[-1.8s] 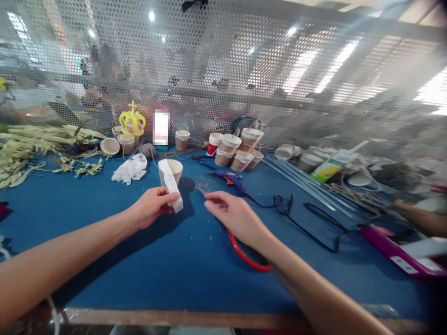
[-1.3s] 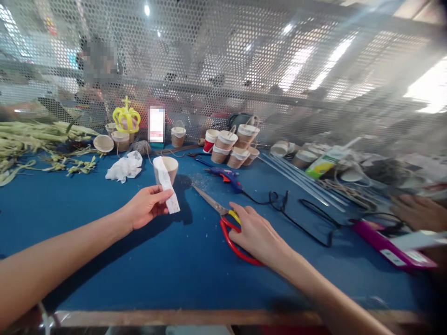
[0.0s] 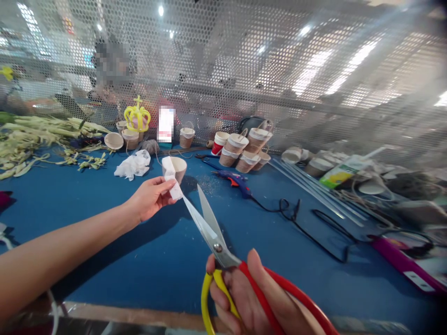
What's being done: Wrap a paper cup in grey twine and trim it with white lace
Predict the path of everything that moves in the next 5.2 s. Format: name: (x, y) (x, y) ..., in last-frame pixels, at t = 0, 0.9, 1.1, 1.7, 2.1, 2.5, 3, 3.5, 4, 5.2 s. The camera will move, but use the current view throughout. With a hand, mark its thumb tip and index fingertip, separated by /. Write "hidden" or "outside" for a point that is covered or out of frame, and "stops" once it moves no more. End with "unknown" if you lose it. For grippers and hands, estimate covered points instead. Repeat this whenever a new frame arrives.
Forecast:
scissors with red and yellow handles: (230, 266) (223, 259) (222, 259) (219, 260) (216, 257) (215, 258) (213, 258) (207, 251) (206, 248) (202, 238)
left hand: (174, 182)/(175, 184) (183, 190)/(179, 190) (186, 195)/(183, 191) (188, 198)/(183, 193) (190, 201)/(184, 195) (189, 202)/(184, 195) (188, 202)/(184, 194) (188, 204)/(183, 196) (188, 204)/(184, 196) (189, 207)/(184, 198)
right hand: (245, 248)/(210, 269) (234, 239)/(202, 263) (230, 238)/(202, 262) (228, 242)/(199, 265) (223, 238)/(197, 261) (215, 239)/(197, 264) (223, 235)/(196, 262) (223, 228)/(192, 255) (216, 225)/(191, 251) (211, 217)/(190, 239)

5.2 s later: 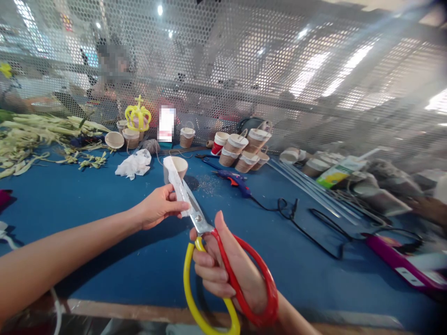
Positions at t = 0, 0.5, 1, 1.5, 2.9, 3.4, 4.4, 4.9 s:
scissors with red and yellow handles: (207, 235) (207, 237) (207, 232) (206, 228) (201, 215) (199, 211) stops
left hand: (193, 206)/(187, 197) (187, 182)/(185, 192) (189, 186)/(185, 191) (190, 187)/(187, 192) (191, 188)/(187, 192) (191, 188)/(186, 193) (186, 185)/(185, 184) (181, 172)/(177, 182)
right hand: (214, 215)/(195, 236) (213, 215)/(192, 237) (218, 211)/(193, 235) (214, 208)/(193, 232) (210, 195)/(191, 217) (213, 190)/(190, 212) (206, 191)/(190, 212) (209, 190)/(190, 212)

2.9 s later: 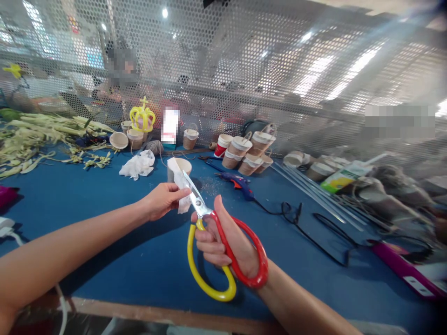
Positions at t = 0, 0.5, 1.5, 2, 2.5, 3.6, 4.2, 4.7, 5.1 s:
scissors with red and yellow handles: (207, 218) (204, 214) (206, 214) (206, 213) (205, 212) (205, 206) (205, 206) (204, 207) (202, 210)
left hand: (196, 190)/(192, 194) (196, 190)/(191, 195) (192, 187)/(189, 186) (185, 174)/(182, 184) (184, 175)/(180, 182) (184, 176)/(185, 179) (185, 177)/(185, 179) (186, 178)/(186, 177) (178, 167)/(178, 177)
right hand: (215, 198)/(196, 219) (219, 193)/(196, 215) (212, 194)/(196, 214) (214, 193)/(196, 215) (219, 191)/(196, 214) (216, 185)/(196, 205) (212, 186)/(196, 204) (211, 188)/(194, 207) (209, 191)/(192, 212)

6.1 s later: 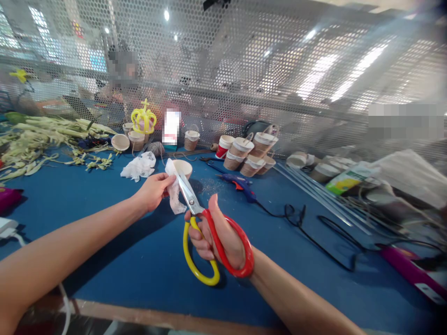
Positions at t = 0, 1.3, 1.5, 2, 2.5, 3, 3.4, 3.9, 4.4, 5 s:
left hand: (180, 175)/(172, 181) (180, 180)/(178, 180) (177, 170)/(176, 179) (178, 173)/(176, 179) (178, 173)/(176, 180) (179, 176)/(177, 182) (180, 177)/(178, 182) (182, 179)/(180, 182) (181, 175)/(183, 168) (176, 166)/(178, 170)
right hand: (212, 193)/(189, 219) (209, 188)/(191, 213) (208, 192)/(189, 215) (207, 192)/(189, 217) (205, 194)/(190, 218) (210, 191)/(190, 217) (208, 191)/(190, 219) (206, 194)/(192, 220) (210, 198)/(192, 221) (206, 203)/(189, 225)

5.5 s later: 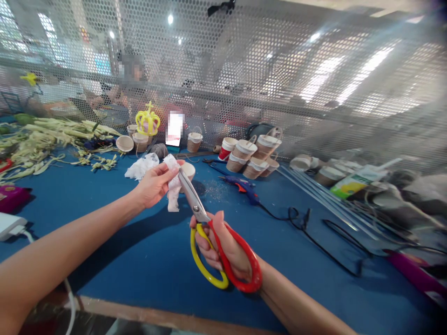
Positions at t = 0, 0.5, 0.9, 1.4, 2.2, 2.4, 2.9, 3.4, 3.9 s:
white lace strip: (174, 185) (175, 186) (175, 187) (172, 186) (172, 188) (174, 189) (173, 189) (177, 192) (181, 196)
left hand: (180, 169)/(183, 163) (182, 170)/(185, 164) (182, 169)/(185, 166) (178, 165)/(182, 162) (183, 169)/(186, 163) (184, 171)/(186, 166) (182, 170)/(186, 164) (186, 177)/(190, 170) (190, 183)/(195, 175)
right hand: (218, 207)/(193, 226) (221, 206)/(194, 225) (220, 206)/(193, 225) (221, 207)/(193, 225) (225, 205)/(193, 227) (225, 204)/(194, 226) (224, 206)/(192, 226) (225, 200)/(194, 227) (219, 200)/(195, 226)

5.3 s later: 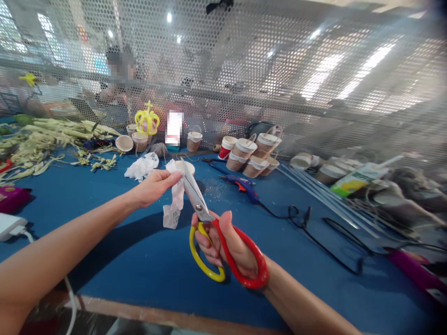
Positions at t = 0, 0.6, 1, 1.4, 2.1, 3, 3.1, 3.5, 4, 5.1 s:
scissors with red and yellow handles: (206, 221) (210, 221) (211, 222) (210, 223) (211, 223) (246, 217) (246, 220) stops
white lace strip: (177, 195) (177, 198) (176, 197) (174, 197) (175, 201) (178, 210) (181, 210) (183, 212) (189, 212) (207, 211)
white lace strip: hidden hidden hidden hidden hidden (171, 223) (171, 223) (172, 224) (173, 222) (147, 166)
left hand: (182, 174)/(182, 185) (184, 177)/(180, 190) (187, 178)/(185, 181) (188, 180)/(189, 180) (189, 188)/(187, 192) (182, 206)/(186, 207) (182, 205)/(186, 206) (180, 217)/(176, 212) (184, 205)/(189, 205) (144, 153)/(146, 151)
right hand: (225, 206)/(197, 225) (221, 200)/(201, 227) (224, 201)/(199, 227) (217, 201)/(198, 226) (220, 200)/(200, 227) (247, 223)/(244, 215) (251, 227)/(245, 218) (218, 219)/(216, 211) (199, 208)/(191, 210) (227, 196)/(225, 201)

